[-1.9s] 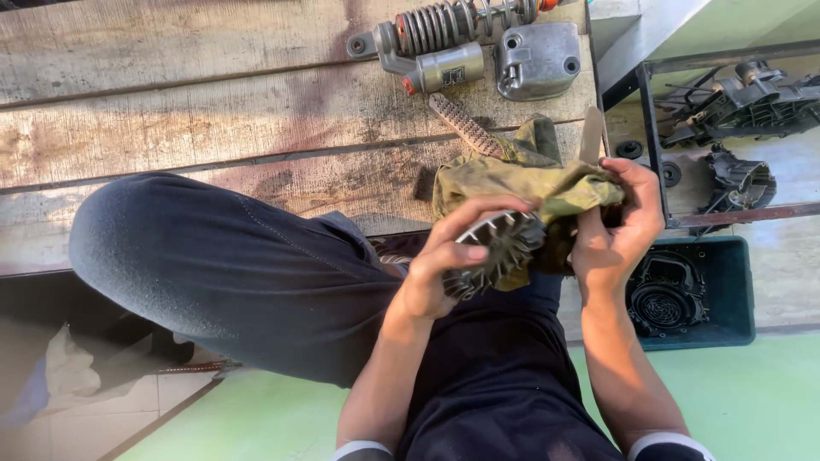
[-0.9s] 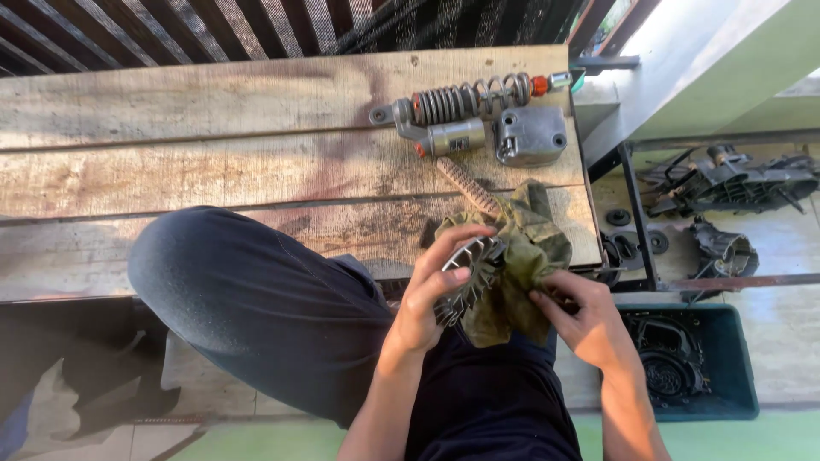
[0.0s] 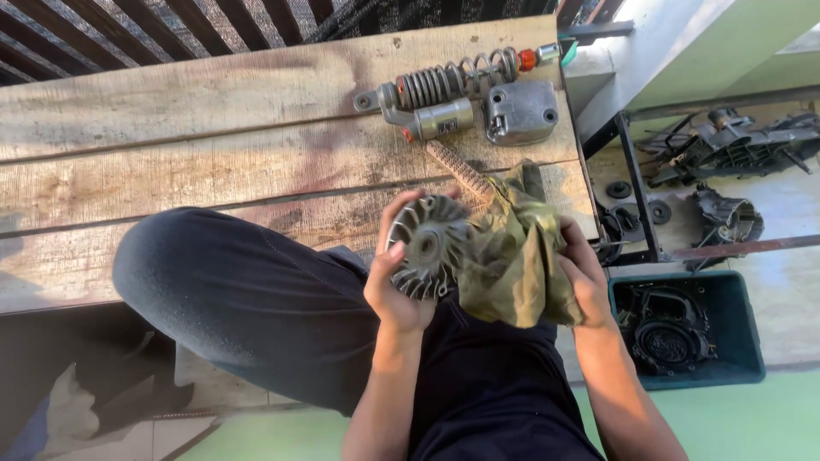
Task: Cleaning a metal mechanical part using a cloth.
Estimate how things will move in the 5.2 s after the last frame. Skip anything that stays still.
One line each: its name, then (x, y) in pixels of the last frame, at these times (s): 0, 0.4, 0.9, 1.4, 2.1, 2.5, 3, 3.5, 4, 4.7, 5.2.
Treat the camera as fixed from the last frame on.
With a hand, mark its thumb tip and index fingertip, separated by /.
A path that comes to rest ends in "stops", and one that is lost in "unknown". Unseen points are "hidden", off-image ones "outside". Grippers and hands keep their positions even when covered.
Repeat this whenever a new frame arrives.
round finned metal pulley: (428, 246) (412, 243) (410, 241) (404, 237) (412, 241) (425, 243) (437, 248) (429, 239) (426, 242) (425, 239) (418, 240)
olive green cloth: (515, 254) (502, 246) (495, 225) (497, 223) (499, 223) (502, 227) (510, 237) (504, 227) (509, 229) stops
left hand: (404, 249)/(425, 186) (384, 256)/(387, 194) (388, 252)/(391, 189) (378, 248)/(379, 186) (386, 259)/(388, 190) (394, 260)/(412, 191) (413, 272)/(438, 197) (399, 256)/(420, 188) (382, 256)/(413, 186) (385, 258)/(410, 184) (380, 264)/(396, 190)
right hand: (547, 255)/(537, 221) (492, 273)/(482, 247) (483, 251)/(472, 239) (514, 233)/(514, 226) (501, 244)/(499, 247) (515, 241)/(512, 251) (535, 239)/(535, 246) (523, 233)/(519, 245) (522, 252)/(526, 259) (520, 255)/(512, 269) (513, 252)/(503, 271)

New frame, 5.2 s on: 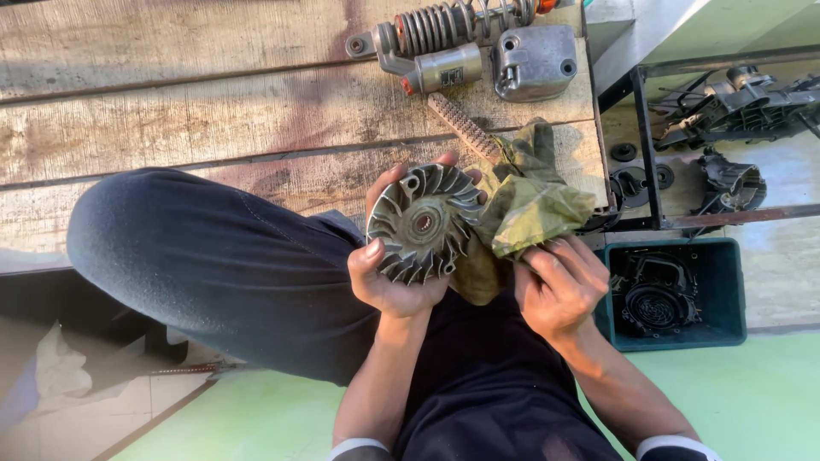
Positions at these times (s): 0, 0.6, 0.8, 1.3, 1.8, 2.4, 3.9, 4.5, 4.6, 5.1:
round finned metal pulley: (423, 223) (425, 221) (424, 219) (427, 222) (419, 224) (419, 227) (402, 229) (415, 228) (410, 226) (404, 225)
olive green cloth: (525, 207) (522, 208) (520, 210) (517, 205) (512, 206) (518, 211) (501, 211) stops
left hand: (380, 249)/(399, 165) (383, 255)/(401, 172) (384, 258)/(400, 173) (389, 255)/(401, 171) (385, 255)/(395, 174) (367, 252)/(390, 170) (396, 266)/(375, 190) (395, 263)/(388, 184) (392, 259)/(386, 180) (382, 261)/(373, 180)
right hand: (525, 235)/(514, 255) (523, 235)/(520, 258) (517, 243)/(516, 262) (505, 242)/(504, 256) (492, 247)/(497, 255) (524, 249)/(526, 263) (484, 252)/(479, 248) (482, 247)/(476, 251) (483, 249)/(479, 253) (488, 249)/(483, 250)

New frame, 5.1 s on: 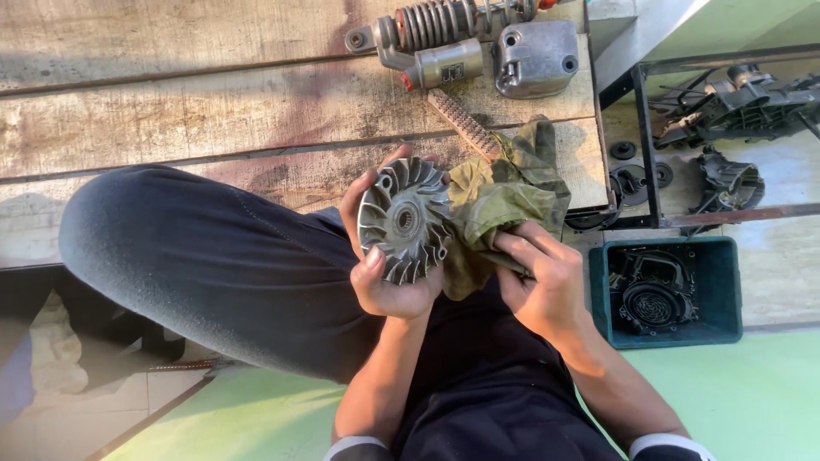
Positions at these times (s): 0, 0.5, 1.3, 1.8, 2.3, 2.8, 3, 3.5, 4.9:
right hand: (490, 244)/(485, 245) (484, 244)/(490, 217) (489, 240)/(473, 230) (485, 241)/(465, 229) (501, 230)/(489, 227) (506, 235)/(482, 230) (519, 232)/(498, 223) (517, 228)/(495, 233) (494, 240)/(468, 234)

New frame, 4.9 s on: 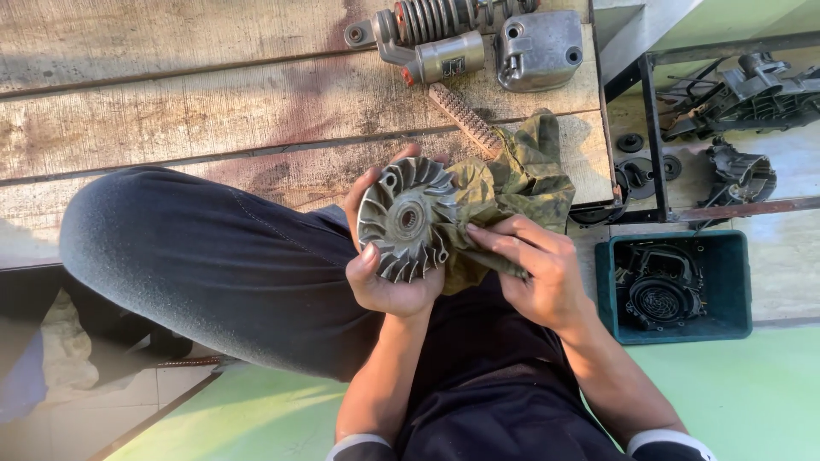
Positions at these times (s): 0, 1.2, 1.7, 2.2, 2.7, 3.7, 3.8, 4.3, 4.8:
round finned metal pulley: (407, 219) (396, 207) (419, 216) (407, 217) (404, 214) (386, 214) (396, 219) (402, 215) (405, 217)
left hand: (374, 251)/(372, 170) (349, 216)/(355, 155) (369, 226)/(376, 164) (371, 240)/(372, 167) (383, 248)/(378, 171) (371, 249)/(359, 174) (371, 259)/(361, 182) (381, 252)/(375, 175) (383, 248)/(381, 168)
right hand: (490, 238)/(464, 233) (483, 243)/(465, 232) (492, 251)/(471, 229) (484, 240)/(459, 226) (498, 244)/(481, 233) (483, 242)/(463, 234) (475, 247)/(458, 228) (490, 234)/(479, 232) (485, 235)/(467, 238)

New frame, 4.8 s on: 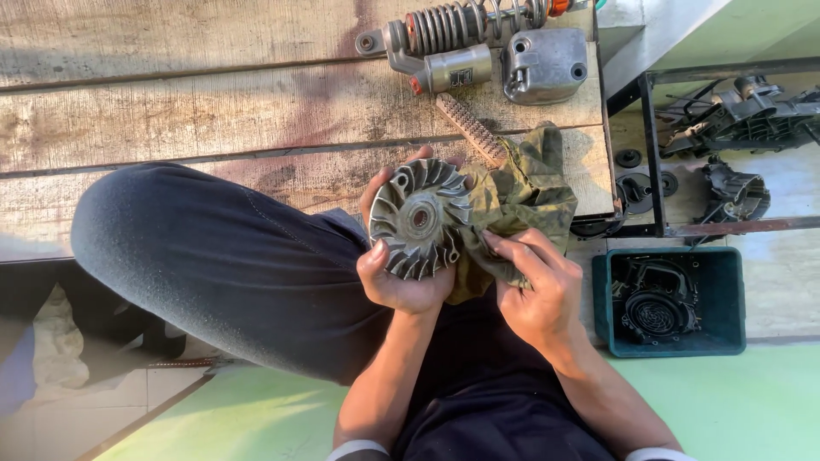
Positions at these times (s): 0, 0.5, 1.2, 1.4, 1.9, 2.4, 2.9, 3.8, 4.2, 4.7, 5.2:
round finned metal pulley: (420, 218) (425, 218) (401, 217) (401, 221) (409, 225) (418, 231) (423, 224) (427, 223) (424, 222) (424, 218) (405, 222)
olive green cloth: (516, 205) (520, 198) (514, 206) (514, 213) (513, 218) (518, 223) (518, 224) (516, 209) (517, 209) (523, 213) (516, 226)
left hand: (397, 248)/(398, 167) (396, 256)/(394, 176) (376, 254)/(376, 173) (374, 253)/(376, 172) (372, 255)/(374, 173) (378, 258)/(383, 177) (389, 257)/(394, 177) (396, 252)/(394, 173) (383, 247)/(386, 171) (379, 241)/(392, 162) (357, 241)/(366, 160)
right hand: (498, 239)/(480, 241) (495, 231)/(482, 216) (493, 276)/(470, 248) (503, 268)/(479, 248) (494, 257)/(493, 246) (489, 266)/(491, 249) (499, 279)/(487, 235) (497, 248)/(482, 237) (496, 245)/(482, 237) (512, 257)/(510, 247) (523, 272)/(519, 265)

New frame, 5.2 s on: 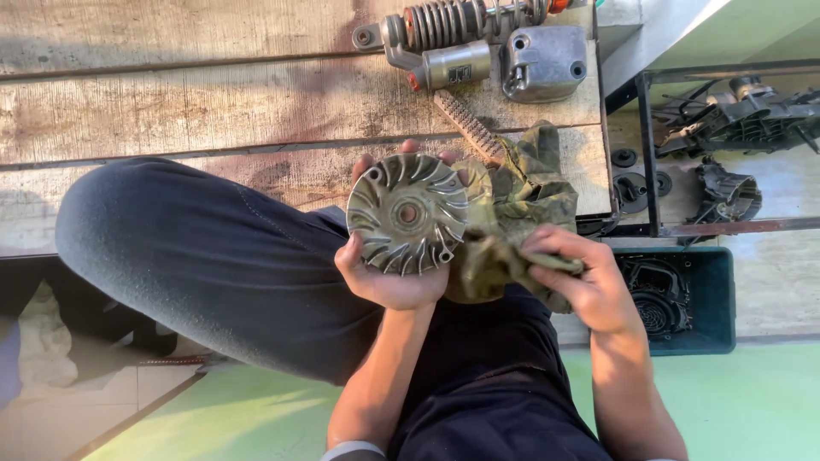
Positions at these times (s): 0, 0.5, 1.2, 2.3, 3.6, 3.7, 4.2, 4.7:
round finned metal pulley: (407, 213) (409, 206) (416, 210) (426, 214) (438, 216) (424, 216) stops
olive green cloth: (518, 220) (516, 219) (523, 233) (533, 209) (519, 263) (504, 259) (511, 244) (503, 250)
left hand: (358, 231)/(369, 150) (339, 222)/(356, 145) (354, 233)/(370, 149) (359, 244)/(365, 159) (382, 251)/(403, 165) (375, 245)/(396, 160) (377, 241)/(396, 159) (366, 234)/(391, 154)
right hand: (524, 266)/(520, 259) (542, 231)/(527, 201) (559, 243)/(554, 191) (502, 245)/(495, 233) (563, 265)/(548, 238) (538, 266)/(525, 231) (516, 266)/(494, 248) (518, 265)/(509, 245)

